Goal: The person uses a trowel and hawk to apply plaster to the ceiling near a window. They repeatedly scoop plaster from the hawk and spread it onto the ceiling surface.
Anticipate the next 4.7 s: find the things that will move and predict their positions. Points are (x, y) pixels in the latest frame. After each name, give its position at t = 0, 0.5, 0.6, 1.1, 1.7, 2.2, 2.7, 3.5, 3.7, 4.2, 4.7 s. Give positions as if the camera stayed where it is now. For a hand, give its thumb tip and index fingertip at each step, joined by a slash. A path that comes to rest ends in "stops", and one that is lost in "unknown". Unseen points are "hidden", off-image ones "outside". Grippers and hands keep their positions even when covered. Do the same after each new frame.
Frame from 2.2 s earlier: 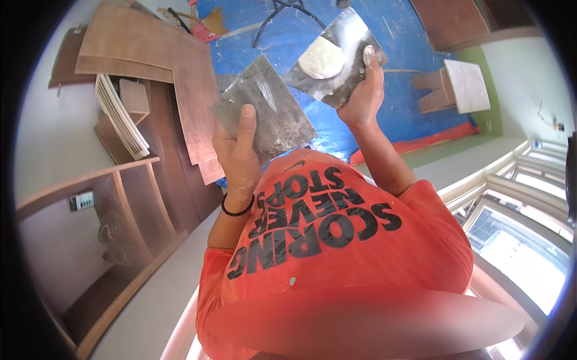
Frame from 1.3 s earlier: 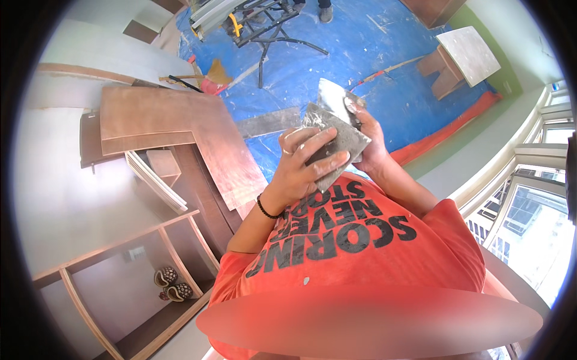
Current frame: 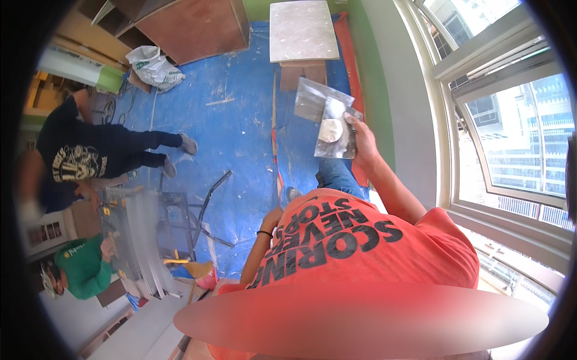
flat metal plastering blade: (321, 99) (361, 11) outside outside outside hidden hidden hidden hidden hidden hidden
metal hawk plate with plaster lump: (337, 131) (370, 34) (367, 14) outside outside hidden hidden hidden hidden hidden hidden
left hand: (290, 214)/(281, 219) (285, 133)/(278, 143) (280, 101)/(276, 112) outside outside unknown
right hand: (348, 115)/(339, 115) (383, 27)/(375, 26) (382, 8)/(373, 7) outside outside unknown

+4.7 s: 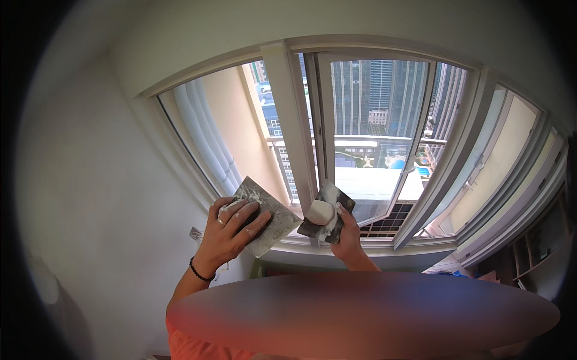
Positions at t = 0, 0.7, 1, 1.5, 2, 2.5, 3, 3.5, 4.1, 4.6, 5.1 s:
flat metal plastering blade: (261, 217) (270, 214) (297, 218) (319, 215) hidden hidden hidden outside (337, 223) (306, 246) (314, 221)
metal hawk plate with plaster lump: (326, 212) (333, 198) (346, 181) (351, 186) (411, 187) (423, 196) (422, 202) (416, 208) (374, 217) (369, 205) (364, 239)
left hand: (252, 227)/(269, 213) (263, 226)/(279, 212) (286, 232)/(309, 211) (300, 226)/(329, 214) outside outside outside outside (311, 234)/(344, 232) (288, 241)/(292, 230) (308, 222)/(310, 212)
right hand: (331, 215)/(333, 201) (351, 189)/(341, 183) (365, 172)/(354, 166) (364, 181)/(361, 174) (429, 183)/(424, 173) (442, 196)/(438, 183) (441, 201)/(436, 190) (435, 207)/(427, 193) (385, 212)/(371, 202) (394, 205)/(386, 189) (376, 234)/(364, 232)

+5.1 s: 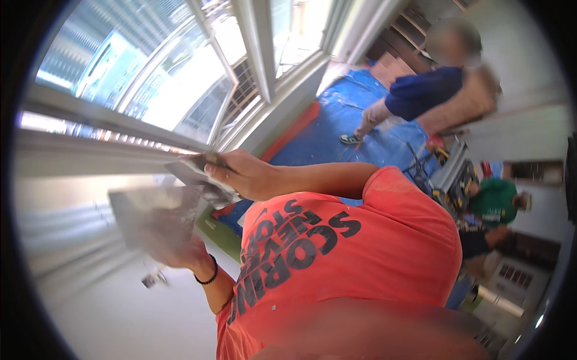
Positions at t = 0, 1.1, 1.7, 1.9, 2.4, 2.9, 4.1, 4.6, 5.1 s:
flat metal plastering blade: (155, 216) (157, 228) hidden hidden hidden hidden hidden hidden hidden
metal hawk plate with plaster lump: (204, 178) (187, 150) (172, 122) (160, 128) (185, 98) (229, 83) (249, 83) (260, 85) (287, 86)
left hand: (151, 229)/(146, 211) (163, 239)/(157, 224) unknown
right hand: (205, 164)/(199, 166) (194, 146)/(196, 132) (174, 106)/(171, 96) (167, 109)/(162, 97) (195, 76)/(184, 68) (248, 62)/(234, 52) (270, 64)/(253, 54) (282, 67)/(265, 56) (314, 71)/(296, 55)

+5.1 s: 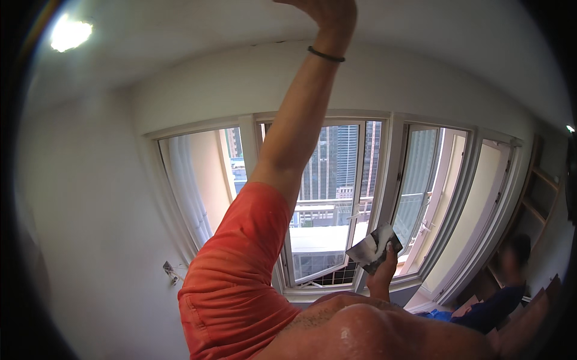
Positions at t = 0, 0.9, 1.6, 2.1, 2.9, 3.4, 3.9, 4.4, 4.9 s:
flat metal plastering blade: hidden hidden (386, 243) (289, 229) (297, 235) (257, 100) (250, 87) (323, 67) hidden
metal hawk plate with plaster lump: (374, 249) (386, 255) (385, 266) (364, 246) (307, 273) (377, 333) (385, 348) (379, 353) outside
left hand: outside outside (370, 249)/(389, 237) (286, 235)/(292, 230) (289, 228)/(297, 224) (252, 102)/(266, 101) (248, 81)/(251, 80) (314, 59)/(319, 55) (312, 46)/(314, 42)
right hand: (390, 245)/(387, 237) (402, 254)/(398, 247) (399, 256)/(393, 245) (379, 250)/(376, 238) (320, 264)/(318, 271) (393, 331)/(394, 329) (406, 346)/(405, 344) outside/(399, 352) outside

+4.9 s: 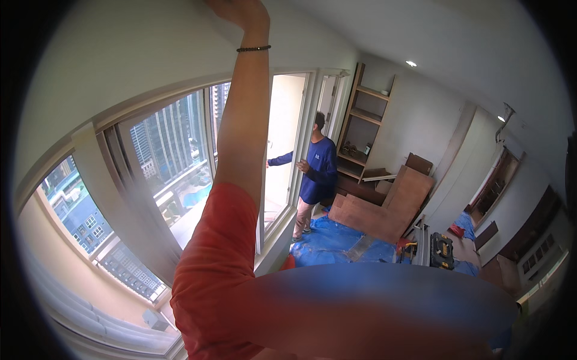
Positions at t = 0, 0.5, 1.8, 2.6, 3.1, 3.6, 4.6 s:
metal hawk plate with plaster lump: (376, 281) (382, 296) (404, 303) (412, 311) (411, 316) (409, 322) (418, 303)
left hand: outside outside outside outside outside outside (397, 306)/(422, 305)
right hand: (406, 292)/(397, 289) (402, 297)/(394, 295) (424, 302)/(415, 301) (433, 311)/(424, 309) unknown

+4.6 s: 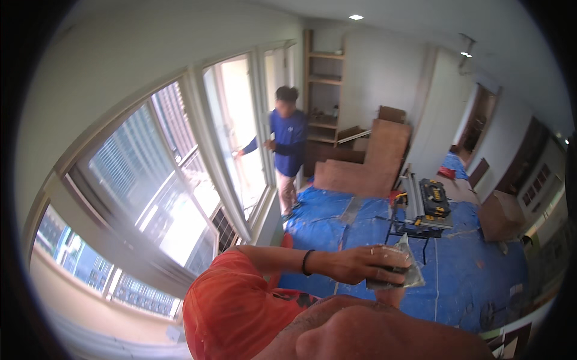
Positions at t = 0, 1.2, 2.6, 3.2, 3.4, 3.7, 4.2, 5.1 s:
flat metal plastering blade: (390, 268) (324, 236) hidden outside outside outside (427, 352) (353, 258)
metal hawk plate with plaster lump: (408, 265) (363, 255) outside outside outside outside (429, 357) (399, 274)
left hand: (376, 278)/(401, 276) (315, 229)/(321, 225) unknown
right hand: (407, 266)/(398, 253) (377, 249)/(368, 243) outside outside outside outside outside/(440, 354) (414, 285)/(414, 271)

